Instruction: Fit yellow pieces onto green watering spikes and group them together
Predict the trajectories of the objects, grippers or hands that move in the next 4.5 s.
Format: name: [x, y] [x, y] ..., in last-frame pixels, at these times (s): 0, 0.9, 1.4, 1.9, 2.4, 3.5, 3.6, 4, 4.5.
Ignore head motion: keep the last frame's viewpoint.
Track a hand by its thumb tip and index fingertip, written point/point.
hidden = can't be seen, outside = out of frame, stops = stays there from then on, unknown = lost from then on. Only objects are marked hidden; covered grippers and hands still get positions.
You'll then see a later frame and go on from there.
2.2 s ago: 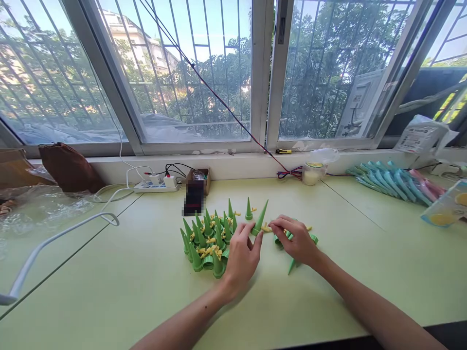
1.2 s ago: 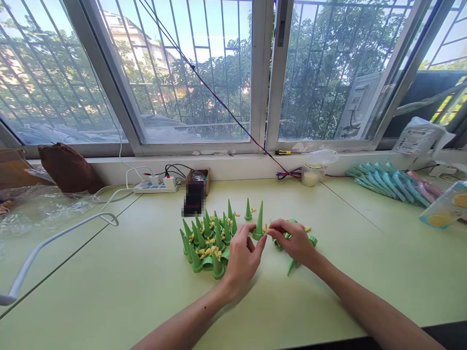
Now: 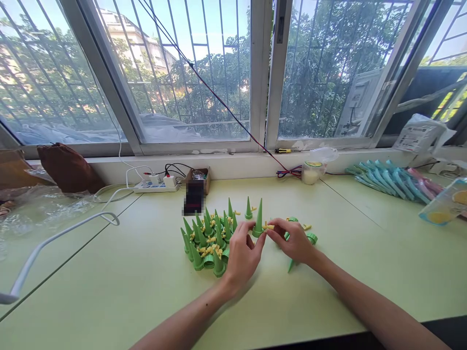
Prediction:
right hand: [268, 231]/[268, 233] [268, 230]/[270, 238] [268, 231]/[268, 235] [269, 229]/[273, 241] [269, 228]/[269, 236] [269, 228]/[271, 236] [268, 230]/[269, 232] [269, 228]/[274, 239] [269, 230]/[276, 241]

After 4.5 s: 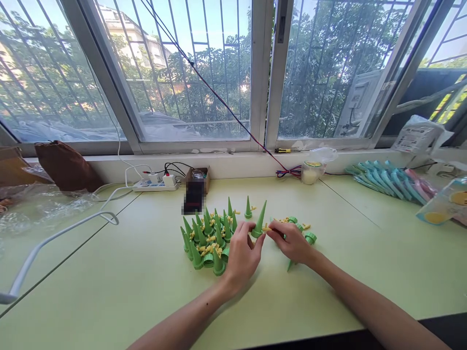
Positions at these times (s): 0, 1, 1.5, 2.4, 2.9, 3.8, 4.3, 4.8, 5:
green watering spike: [260, 222] [270, 225] [252, 233] [251, 225] stops
green watering spike: hidden [246, 228] [246, 228] [246, 228] [254, 228] [254, 222] [264, 233] [269, 230] [269, 230]
left hand: [262, 233]/[259, 230] [284, 269]/[280, 278] [287, 282]/[279, 291] [287, 281]/[280, 291] [288, 282]/[280, 292] [252, 220]/[269, 241] [264, 231]/[263, 243] [268, 228]/[263, 236] [269, 229]/[264, 238]
right hand: [268, 229]/[275, 240] [273, 218]/[276, 224] [252, 224]/[261, 230] [264, 229]/[261, 228] [263, 229]/[264, 231] [276, 224]/[271, 226] [273, 233]/[268, 236] [287, 216]/[284, 215] [285, 219]/[283, 217]

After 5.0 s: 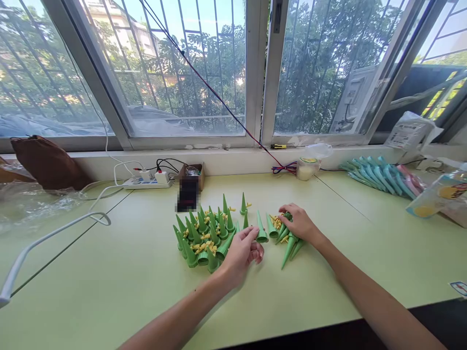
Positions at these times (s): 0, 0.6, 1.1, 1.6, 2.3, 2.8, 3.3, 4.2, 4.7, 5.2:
green watering spike: [261, 230] [271, 227] [277, 223] [280, 214] [300, 210] [299, 211] [302, 213] [291, 220] [289, 220] [285, 219]
left hand: [264, 226]/[259, 235] [266, 228]/[260, 237] [268, 230]/[262, 238] [270, 231]/[265, 234] [270, 234]/[265, 234] [266, 232]/[262, 228] [267, 234]/[265, 228] [269, 237]/[260, 245] [267, 237]/[258, 245] [265, 234]/[257, 243]
right hand: [280, 215]/[278, 214] [274, 217]/[272, 216] [273, 216]/[274, 218] [268, 210]/[269, 214] [273, 231]/[275, 233] [275, 226]/[278, 233] [272, 228]/[277, 235] [270, 231]/[277, 240] [270, 234]/[273, 243] [270, 234]/[272, 240]

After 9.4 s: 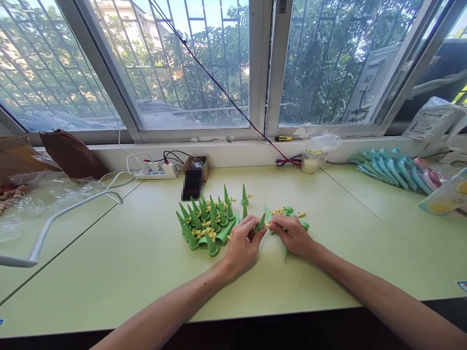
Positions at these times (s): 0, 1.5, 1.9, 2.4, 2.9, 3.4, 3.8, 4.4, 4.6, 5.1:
left hand: [265, 229]/[259, 236] [266, 224]/[259, 233] [266, 228]/[260, 235] [266, 228]/[258, 237] [266, 227]/[259, 235] [261, 231]/[258, 236] [263, 228]/[258, 222] [261, 224]/[255, 220] stops
right hand: [270, 223]/[275, 235] [270, 223]/[267, 226] [270, 226]/[269, 231] [269, 226]/[268, 232] [268, 224]/[268, 230] [287, 201]/[284, 201] [279, 211]/[274, 212] [279, 212]/[276, 213] stops

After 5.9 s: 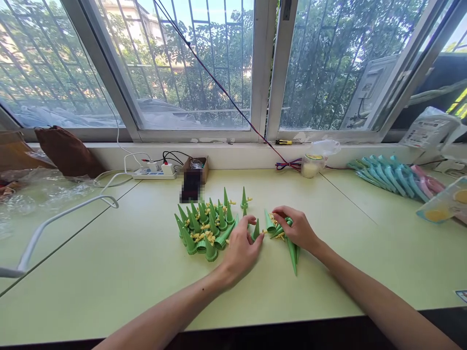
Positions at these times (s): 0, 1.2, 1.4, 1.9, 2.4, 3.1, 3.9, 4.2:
left hand: [262, 234]/[257, 222] [260, 227]/[257, 225] stops
right hand: [274, 215]/[273, 217] [269, 228]/[265, 228] [267, 229]/[265, 230] [266, 228]/[265, 231] [266, 228]/[265, 230] [266, 231]/[265, 231] stops

